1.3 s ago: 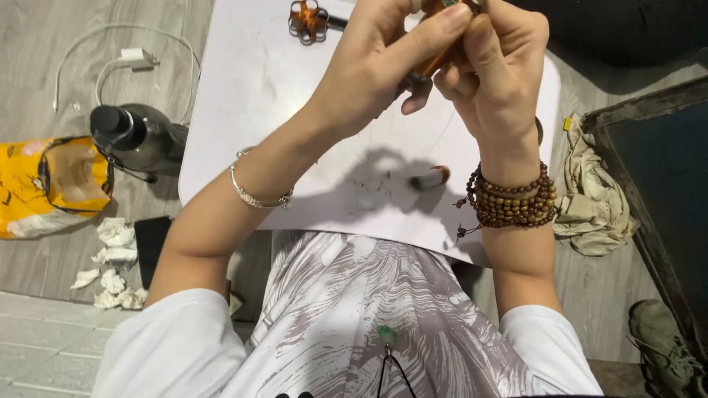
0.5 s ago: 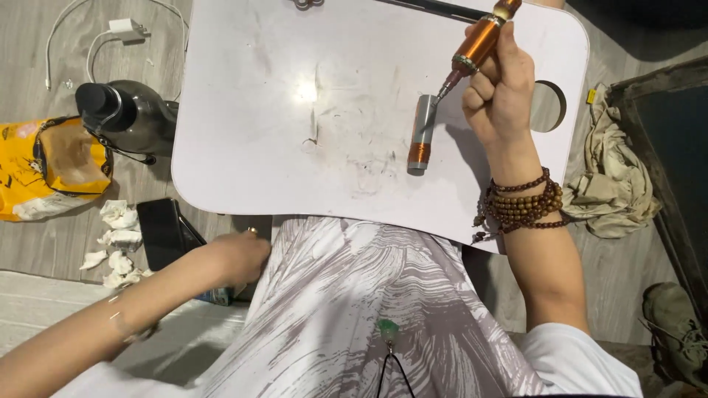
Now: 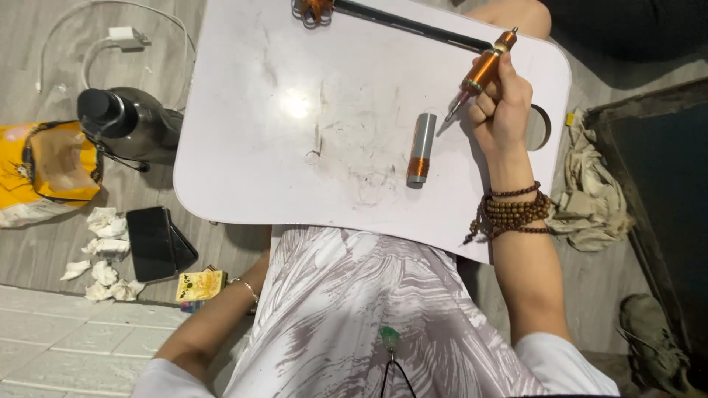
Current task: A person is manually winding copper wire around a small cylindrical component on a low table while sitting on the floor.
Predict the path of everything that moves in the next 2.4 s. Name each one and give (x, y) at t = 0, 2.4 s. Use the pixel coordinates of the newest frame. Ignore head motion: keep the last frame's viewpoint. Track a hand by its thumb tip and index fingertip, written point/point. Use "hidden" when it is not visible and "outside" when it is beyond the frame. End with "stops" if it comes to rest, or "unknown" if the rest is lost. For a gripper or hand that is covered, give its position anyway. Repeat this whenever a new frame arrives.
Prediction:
left hand: (263, 274)/(263, 271) (236, 313)/(229, 299)
right hand: (511, 57)/(478, 64) (487, 52)/(471, 68)

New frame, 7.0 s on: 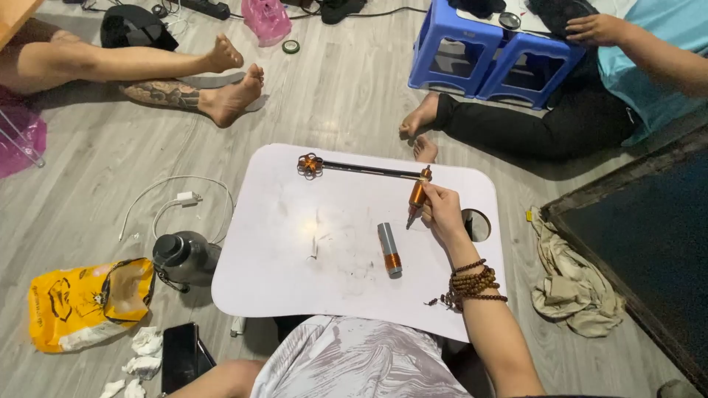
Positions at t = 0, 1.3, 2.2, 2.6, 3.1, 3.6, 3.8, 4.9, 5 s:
copper-wound cylindrical rotor: (419, 193) (389, 184) (371, 180) (362, 181) (339, 186) (345, 188) stops
right hand: (424, 179)/(428, 197) (400, 168)/(400, 193) (376, 178)/(364, 169) (369, 177)/(363, 166) (365, 182)/(364, 174) (368, 185)/(379, 165) stops

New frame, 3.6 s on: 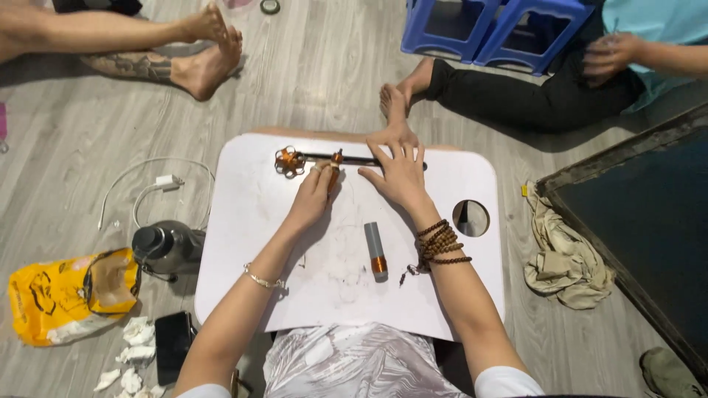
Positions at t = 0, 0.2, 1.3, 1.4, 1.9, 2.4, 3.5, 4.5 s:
copper-wound cylindrical rotor: (334, 171) (337, 169) (340, 172) (339, 172) (343, 170) (335, 158) (383, 176) (381, 161)
gray tube spool with copper wire: (375, 250) (375, 250) (375, 250) (375, 250) (375, 250) (375, 250) (379, 219) (381, 225)
left hand: (328, 167)/(339, 165) (332, 168)/(338, 164) (335, 171)/(343, 169) (335, 172)/(343, 169) (339, 171)/(346, 170) (330, 157)/(341, 146) (365, 160)/(401, 134) (378, 169)/(393, 139)
right hand: (358, 167)/(371, 144) (359, 168)/(369, 141) (361, 171)/(369, 146) (361, 170)/(369, 145) (360, 168)/(369, 144) (354, 167)/(346, 146) (406, 177)/(408, 177) (402, 169)/(406, 165)

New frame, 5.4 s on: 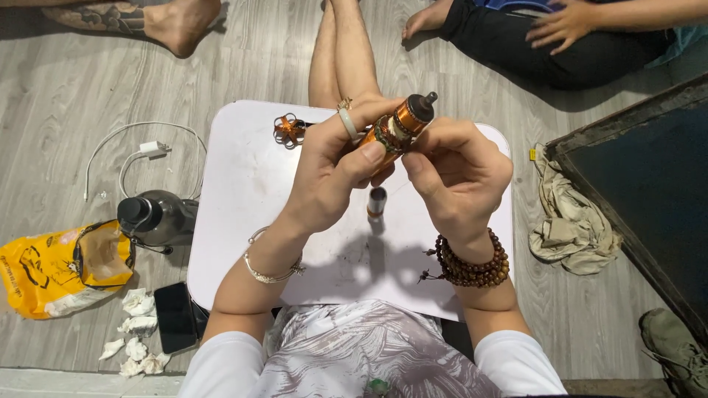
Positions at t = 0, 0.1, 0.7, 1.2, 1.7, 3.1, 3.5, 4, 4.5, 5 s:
copper-wound cylindrical rotor: (387, 136) (388, 136) (387, 140) (389, 143) (392, 137) (381, 138) (386, 142) (392, 145) (405, 145) (396, 145)
gray tube spool with copper wire: (376, 202) (383, 214) (375, 186) (396, 213) (379, 199) (367, 220) (424, 214) (390, 199) (420, 198) (412, 204)
left hand: (380, 149)/(406, 105) (378, 147)/(406, 105) (381, 147)/(408, 113) (397, 156)/(411, 94) (397, 149)/(418, 97) (395, 145)/(409, 88) (376, 129)/(400, 91) (380, 134)/(408, 96) (403, 163)/(422, 95) (391, 160)/(418, 108)
right hand: (408, 160)/(418, 148) (408, 159)/(420, 149) (407, 156)/(419, 146) (412, 152)/(411, 153) (409, 159)/(419, 150) (404, 186)/(396, 184) (422, 167)/(427, 157) (424, 165)/(434, 160) (430, 158)/(441, 149) (416, 160)/(432, 154)

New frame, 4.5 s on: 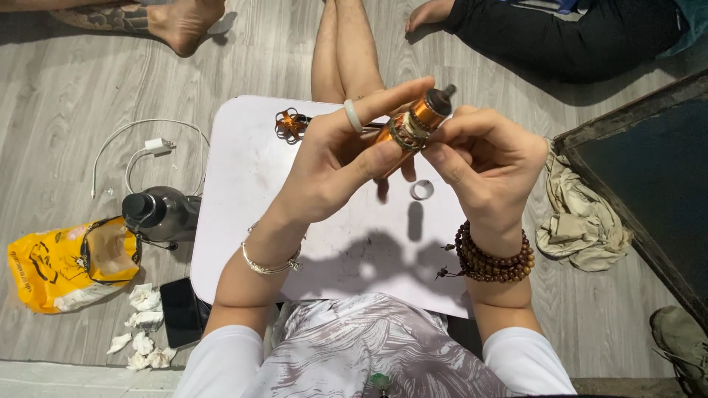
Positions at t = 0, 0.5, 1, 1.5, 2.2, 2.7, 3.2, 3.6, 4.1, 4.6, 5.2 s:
copper-wound cylindrical rotor: (402, 135) (393, 135) (384, 138) (380, 139) (399, 128) (391, 126) (385, 132) (388, 138) (387, 138) (377, 117) (352, 108)
gray tube spool with copper wire: (421, 190) (412, 196) (391, 189) (411, 196) (418, 192) (393, 192) (404, 184) (407, 191) (394, 182) (413, 191) (368, 210)
left hand: (400, 153)/(418, 83) (388, 151)/(415, 97) (385, 155)/(410, 103) (385, 162)/(411, 110) (383, 123)/(416, 80) (391, 142)/(413, 90) (393, 146)/(411, 97) (371, 137)/(411, 100) (386, 152)/(408, 104) (378, 135)/(379, 73) (349, 113)/(330, 50)
right hand: (428, 148)/(439, 139) (415, 151)/(430, 144) (409, 155)/(422, 145) (406, 157)/(417, 147) (421, 144)/(431, 138) (413, 147)/(422, 140) (411, 147)/(422, 139) (414, 149)/(423, 138) (416, 146)/(429, 136) (412, 153)/(423, 146) (369, 167)/(366, 167)

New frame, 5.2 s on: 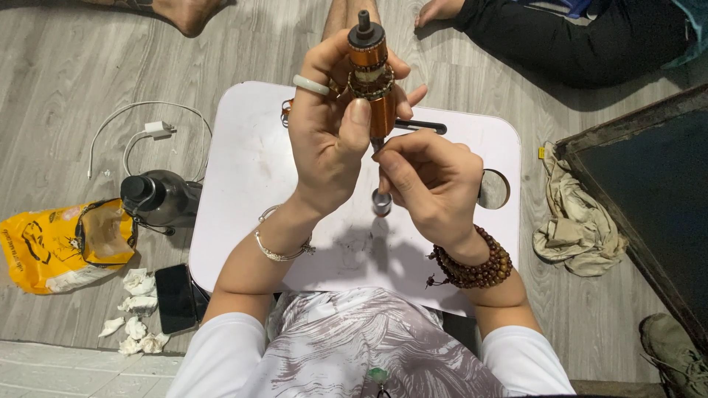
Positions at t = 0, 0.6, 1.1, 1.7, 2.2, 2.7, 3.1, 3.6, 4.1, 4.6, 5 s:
copper-wound cylindrical rotor: (375, 97) (356, 89) (368, 94) (391, 112) (358, 86) (329, 92) (260, 89) (250, 136) (254, 146) (256, 152) (249, 150)
gray tube spool with copper wire: (381, 203) (362, 207) (375, 191) (447, 188) (407, 172) (382, 162) (388, 178) (379, 183) (375, 189) (379, 190) (360, 186)
left hand: (371, 103)/(359, 36) (351, 92)/(327, 31) (372, 106)/(360, 42) (395, 135)/(411, 69) (365, 102)/(369, 36) (323, 92)/(319, 24) (242, 75)/(255, 42) (239, 125)/(250, 105) (239, 134)/(249, 129) (244, 138)/(255, 132) (238, 140)/(248, 132)
right hand: (384, 160)/(382, 159) (369, 159)/(366, 163) (400, 154)/(406, 132) (435, 138)/(441, 130) (352, 175)/(350, 128) (357, 174)/(369, 164) (381, 192)/(379, 161) (390, 196)/(389, 173) (400, 194)/(396, 185) (404, 188)/(403, 184) (409, 190)/(408, 187)

